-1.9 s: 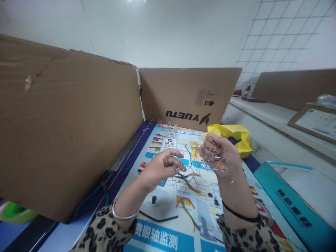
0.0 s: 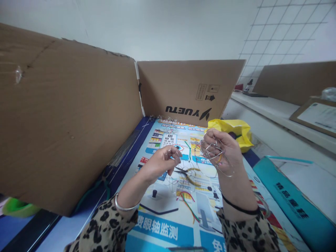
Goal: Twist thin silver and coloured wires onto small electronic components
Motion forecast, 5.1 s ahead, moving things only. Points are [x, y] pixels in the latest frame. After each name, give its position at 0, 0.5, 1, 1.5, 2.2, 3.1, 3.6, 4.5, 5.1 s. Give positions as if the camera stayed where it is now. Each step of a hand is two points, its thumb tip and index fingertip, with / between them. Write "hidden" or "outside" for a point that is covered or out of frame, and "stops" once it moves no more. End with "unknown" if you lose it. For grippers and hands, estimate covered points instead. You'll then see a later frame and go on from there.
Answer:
bunch of silver wire loops: [176, 172] [176, 173] [176, 173] [174, 171] [175, 172] [180, 179] [183, 179] [179, 178] [173, 181]

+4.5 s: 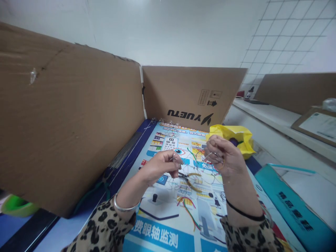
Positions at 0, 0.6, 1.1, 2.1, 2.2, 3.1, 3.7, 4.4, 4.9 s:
bunch of silver wire loops: [181, 182] [175, 185] [174, 185] [165, 198] stops
bunch of silver wire loops: [215, 158] [216, 160] [216, 162] [182, 187] [182, 187] [182, 187] [182, 187] hidden hidden
green wire: [193, 155] [193, 155] [193, 155] [193, 155] [193, 155] [175, 175] [181, 182] stops
left hand: [182, 167]/[179, 165] [181, 168]/[179, 165] [179, 169]/[177, 167] [166, 185]/[164, 184] [166, 184]/[165, 184] [167, 183]/[166, 182] [168, 183]/[166, 181] [167, 184]/[166, 182] [165, 180]/[168, 169]
right hand: [214, 141]/[219, 150] [216, 143]/[223, 151] [214, 145]/[223, 154] [192, 171]/[192, 172] [192, 170]/[192, 169] [182, 177]/[175, 177] [196, 166]/[194, 167] [182, 179]/[179, 181] [181, 179]/[181, 181]

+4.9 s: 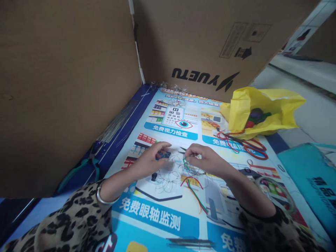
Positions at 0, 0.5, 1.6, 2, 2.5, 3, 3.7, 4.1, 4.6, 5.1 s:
green wire: [186, 164] [183, 160] [181, 159] [181, 158] [182, 160] [181, 160] [183, 163] [183, 164] [182, 162] [182, 167]
left hand: [167, 160]/[170, 147] [183, 156]/[181, 158] [178, 157]/[178, 159] [180, 156]/[178, 158] [181, 157]/[179, 159] [179, 157]/[178, 159] [179, 160]/[180, 163] [179, 160]/[180, 164] [177, 159]/[179, 162] [176, 160]/[180, 165]
right hand: [188, 159]/[187, 161] [187, 156]/[187, 159] [187, 155]/[184, 157] [186, 157]/[183, 156] [193, 149]/[191, 149] [187, 156]/[185, 159] [185, 158]/[185, 162] [186, 158]/[186, 162] [184, 158]/[186, 162] [183, 160]/[185, 164]

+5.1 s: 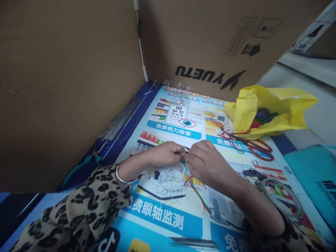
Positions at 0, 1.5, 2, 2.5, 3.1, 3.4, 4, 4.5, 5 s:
bunch of silver wire loops: [171, 181] [171, 181] [172, 181] [172, 181] [172, 181] [172, 181] [172, 181] [178, 181] [179, 181]
green wire: [186, 166] [185, 162] [184, 162] [185, 162] [186, 162] [187, 162] [186, 162] [186, 159] [188, 157]
left hand: [180, 159]/[184, 165] [180, 157]/[182, 162] [181, 157]/[183, 161] [180, 158]/[183, 161] [180, 157]/[183, 160] [183, 156]/[182, 160] [183, 158]/[182, 161] [185, 162]/[185, 162] [187, 159]/[183, 163]
right hand: [187, 159]/[189, 163] [194, 155]/[194, 159] [190, 160]/[190, 163] [189, 160]/[189, 164] [193, 155]/[190, 156] [191, 159]/[187, 156] [189, 155]/[188, 159] [191, 153]/[189, 157] [192, 152]/[191, 156]

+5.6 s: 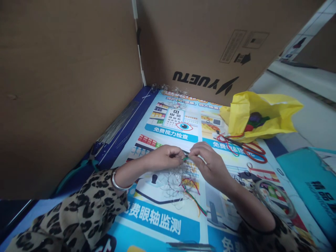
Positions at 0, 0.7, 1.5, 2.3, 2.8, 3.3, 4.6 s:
bunch of silver wire loops: [176, 183] [174, 179] [173, 179] stops
right hand: [191, 155]/[190, 161] [189, 163]/[190, 165] stops

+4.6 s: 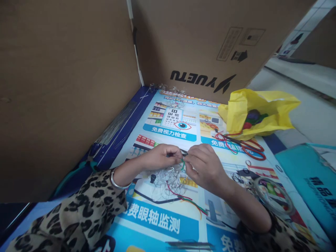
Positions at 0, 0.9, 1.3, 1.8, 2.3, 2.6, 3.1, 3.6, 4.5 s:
left hand: [181, 161]/[180, 163] [181, 158]/[180, 161] [181, 159]/[180, 163] [180, 159]/[181, 162] [176, 161]/[181, 160] [174, 159]/[178, 158] [173, 160]/[177, 157] [170, 164]/[178, 157] [170, 163]/[177, 158]
right hand: [187, 160]/[185, 164] [187, 158]/[187, 163] [193, 153]/[191, 155] [188, 160]/[186, 160] [190, 158]/[189, 162] [192, 157]/[191, 162] stops

